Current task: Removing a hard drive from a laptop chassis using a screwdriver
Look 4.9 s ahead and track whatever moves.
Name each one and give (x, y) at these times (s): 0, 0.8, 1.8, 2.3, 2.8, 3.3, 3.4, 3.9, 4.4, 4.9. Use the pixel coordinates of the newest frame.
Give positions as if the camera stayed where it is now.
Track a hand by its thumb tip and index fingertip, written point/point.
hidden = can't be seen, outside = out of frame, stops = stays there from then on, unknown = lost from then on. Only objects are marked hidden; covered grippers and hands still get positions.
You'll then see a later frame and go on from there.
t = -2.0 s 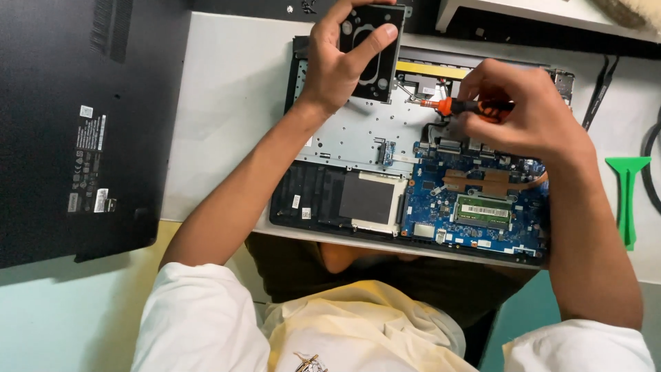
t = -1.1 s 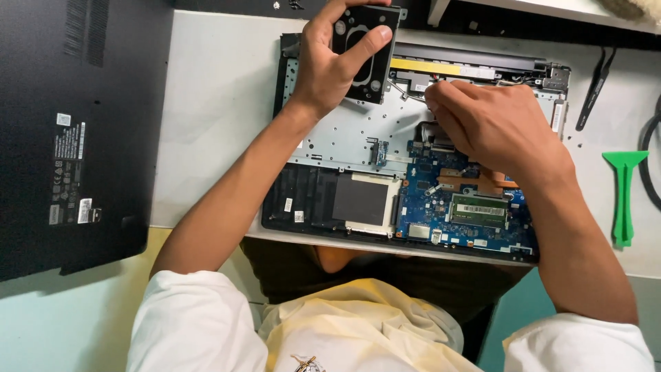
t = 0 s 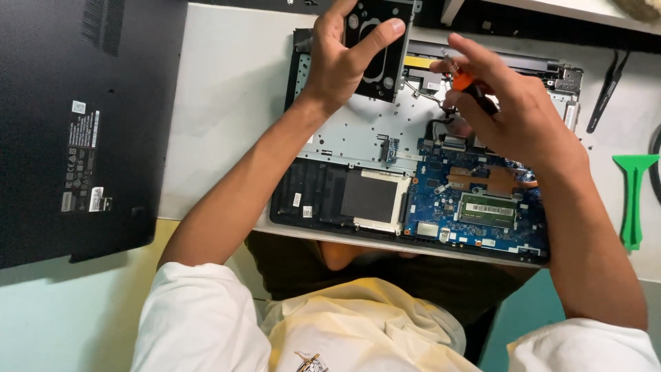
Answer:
black hard drive in metal caddy: (376, 50) (376, 49) (388, 56) (377, 41) (375, 37) stops
orange and black screwdriver: (472, 89) (451, 110) (454, 111) (471, 92) (473, 83) stops
left hand: (396, 27)/outside (393, 23)/outside (413, 40)/(410, 13) (397, 19)/outside (396, 14)/outside (392, 13)/outside stops
right hand: (456, 97)/(454, 50) (437, 120)/(418, 92) (424, 111)/(425, 107) (484, 70)/(483, 81) (468, 91)/(491, 56) (478, 67)/(486, 60) (469, 83)/(493, 56) (476, 68)/(480, 63) (469, 79)/(481, 55) (474, 76)/(479, 71)

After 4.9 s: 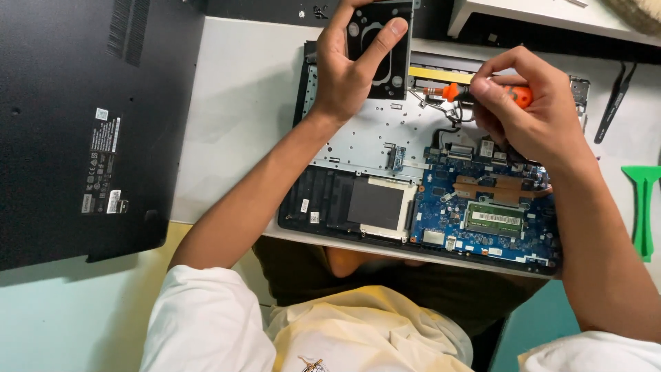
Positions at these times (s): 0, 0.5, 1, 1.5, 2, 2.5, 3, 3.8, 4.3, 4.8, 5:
black hard drive in metal caddy: (378, 50) (374, 47) (372, 46) (372, 45) (369, 45) (374, 45) (448, 76) (384, 61) (382, 69) (376, 60) (378, 60)
orange and black screwdriver: (472, 94) (474, 90) (490, 89) (476, 112) (467, 105) (458, 98) (505, 117) (463, 92) (457, 117) (477, 95) (471, 103)
left hand: (397, 28)/(388, 4) (394, 24)/outside (392, 19)/outside (390, 19)/outside (390, 18)/outside (393, 21)/outside (413, 50)/(405, 21) (381, 8)/(395, 20) (378, 9)/(397, 25) outside/(400, 13) (373, 3)/(398, 1)
right hand: (476, 87)/(481, 83) (470, 103)/(486, 78) (499, 94)/(481, 79) (449, 111)/(448, 99) (422, 111)/(432, 114) (435, 101)/(442, 97) (504, 54)/(505, 65) (450, 110)/(442, 81) (457, 135)/(458, 109) (487, 93)/(483, 98) (455, 110)/(458, 96)

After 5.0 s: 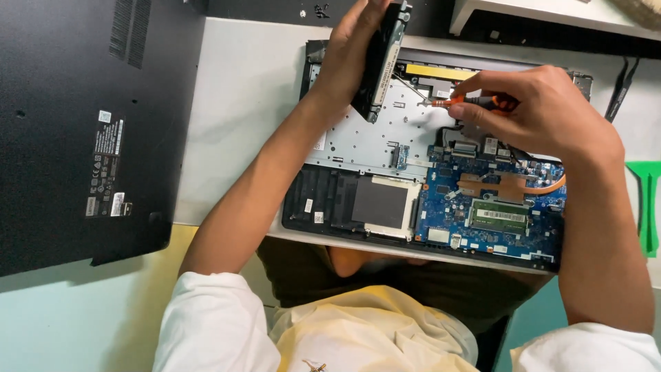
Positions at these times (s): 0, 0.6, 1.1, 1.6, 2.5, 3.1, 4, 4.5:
black hard drive in metal caddy: (381, 62) (382, 63) (387, 70) (391, 69) (389, 71) (393, 73) (397, 82) (396, 82)
orange and black screwdriver: (475, 103) (484, 91) (493, 80) (475, 85) (482, 83) (482, 81) (493, 84) (479, 91)
left hand: (377, 6)/(401, 2) (379, 11)/(401, 7) (387, 16)/outside (402, 27)/(399, 29) (405, 31)/(398, 31) (409, 37)/(393, 32) (419, 55)/(393, 43) (426, 62)/(394, 46)
right hand: (458, 111)/(462, 97) (426, 123)/(429, 114) (474, 87)/(463, 56) (465, 86)/(461, 53) (471, 80)/(467, 59) (463, 86)/(463, 66) (487, 76)/(486, 60) (455, 85)/(448, 95)

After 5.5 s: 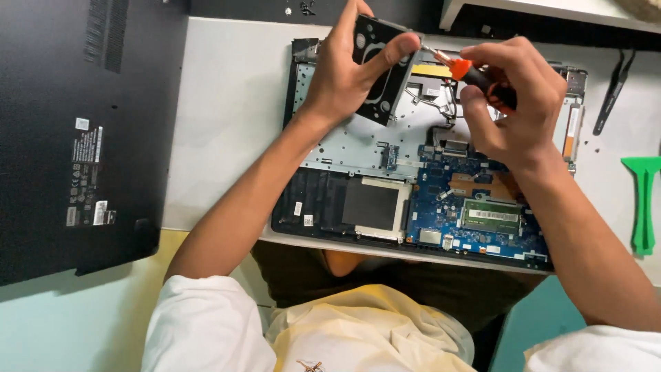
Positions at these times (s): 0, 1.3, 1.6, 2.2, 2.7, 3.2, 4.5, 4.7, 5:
black hard drive in metal caddy: (382, 70) (382, 67) (385, 70) (386, 72) (373, 58) (374, 61) (367, 57) stops
orange and black screwdriver: (475, 76) (484, 56) (468, 89) (498, 56) (452, 116) hidden (445, 106) (447, 115) (443, 116)
left hand: (409, 54)/(378, 38) (405, 45)/(372, 31) (411, 51)/(375, 37) (408, 54)/(379, 38) (384, 29)/outside (386, 32)/outside (375, 21)/outside (374, 20)/outside (377, 21)/outside
right hand: (462, 83)/(468, 60) (507, 41)/(503, 37) (469, 74)/(467, 48) (486, 56)/(494, 37) (432, 116)/(426, 101) (417, 124)/(419, 117) (440, 119)/(427, 88) (443, 126)/(421, 104) (441, 124)/(417, 104)

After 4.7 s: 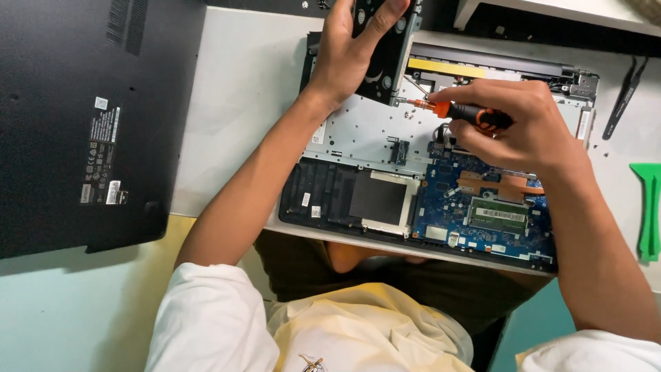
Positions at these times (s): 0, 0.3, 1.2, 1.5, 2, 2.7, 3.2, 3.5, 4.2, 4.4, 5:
orange and black screwdriver: (460, 112) (456, 112) (456, 108) (456, 107) (456, 109) (452, 115) (474, 102) (469, 90) (473, 84) (469, 87) (464, 92)
left hand: (394, 13)/outside (397, 13)/outside (393, 9)/outside (393, 8)/outside (392, 13)/outside (408, 25)/(373, 20) (395, 13)/(369, 13) (390, 13)/(367, 13) (389, 12)/(366, 10) (391, 15)/(366, 12) (398, 6)/(364, 16)
right hand: (455, 122)/(435, 99) (454, 120)/(431, 99) (448, 113)/(428, 95) (448, 114)/(429, 93) (449, 114)/(427, 97) (428, 115)/(421, 106) (462, 91)/(484, 73) (454, 99)/(494, 63) (461, 97)/(490, 61) (472, 81)/(482, 68) (473, 77)/(473, 74)

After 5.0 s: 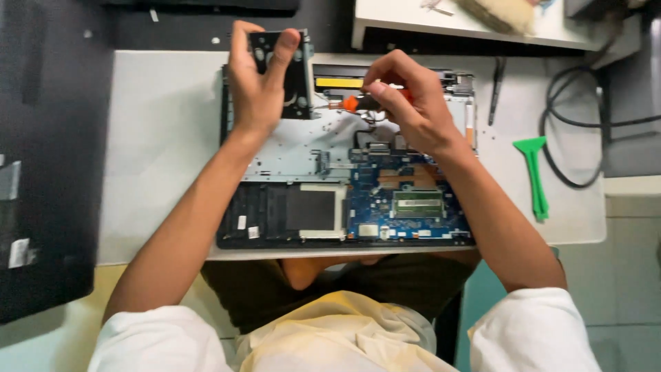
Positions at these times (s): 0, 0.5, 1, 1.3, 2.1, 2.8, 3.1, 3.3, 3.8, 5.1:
black hard drive in metal caddy: (281, 74) (276, 72) (280, 74) (278, 73) (279, 73) (272, 66) (261, 60) (262, 60) (266, 63) (330, 111)
orange and black screwdriver: (366, 102) (363, 99) (365, 95) (365, 98) (366, 98) (371, 95) (383, 85) (376, 77) (392, 97) (385, 117)
left hand: (290, 36)/(267, 46) (279, 28)/(262, 44) (287, 33)/(264, 47) (284, 32)/(263, 46) (282, 34)/(264, 46) (272, 24)/(257, 40) (257, 16)/(247, 35) (254, 17)/(250, 35) (256, 21)/(260, 32) (336, 102)/(330, 73)
right hand: (368, 88)/(370, 86) (360, 101)/(366, 79) (364, 93)/(367, 77) (362, 99)/(365, 78) (366, 96)/(367, 85) (371, 105)/(373, 86) (384, 90)/(376, 69) (385, 79)/(362, 68) (377, 95)/(374, 91) (339, 165)/(354, 64)

